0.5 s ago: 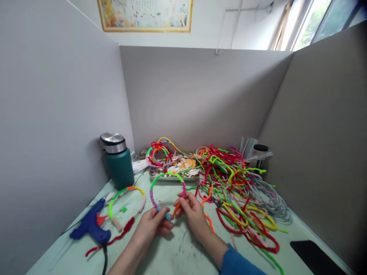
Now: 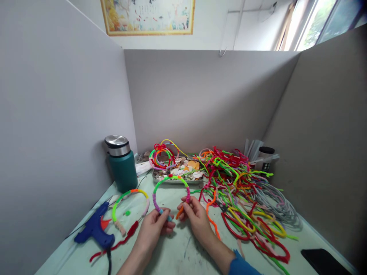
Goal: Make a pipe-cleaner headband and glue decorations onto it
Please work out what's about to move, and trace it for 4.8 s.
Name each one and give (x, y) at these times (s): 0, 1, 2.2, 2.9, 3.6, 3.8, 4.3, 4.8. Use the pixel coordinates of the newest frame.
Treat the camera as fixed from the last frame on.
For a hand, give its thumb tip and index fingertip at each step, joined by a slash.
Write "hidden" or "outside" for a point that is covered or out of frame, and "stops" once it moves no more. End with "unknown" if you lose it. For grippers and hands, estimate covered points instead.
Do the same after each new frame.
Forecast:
rainbow pipe-cleaner headband with blue and orange ends: (171, 196) (174, 199) (177, 203) (178, 202) (179, 201) (179, 202) (179, 201) (173, 184)
left hand: (173, 209)/(170, 211) (164, 205)/(163, 204) (166, 208)/(167, 207) (166, 207)/(170, 205) (158, 207)/(158, 208) (157, 209)/(161, 212) (164, 205)/(162, 202) (159, 203)/(158, 200)
right hand: (184, 202)/(182, 202) (188, 201)/(186, 198) (192, 200)/(190, 201) (193, 199)/(190, 201) (194, 198)/(192, 201) (194, 198)/(192, 201) (194, 198)/(192, 201) (188, 181)/(185, 184)

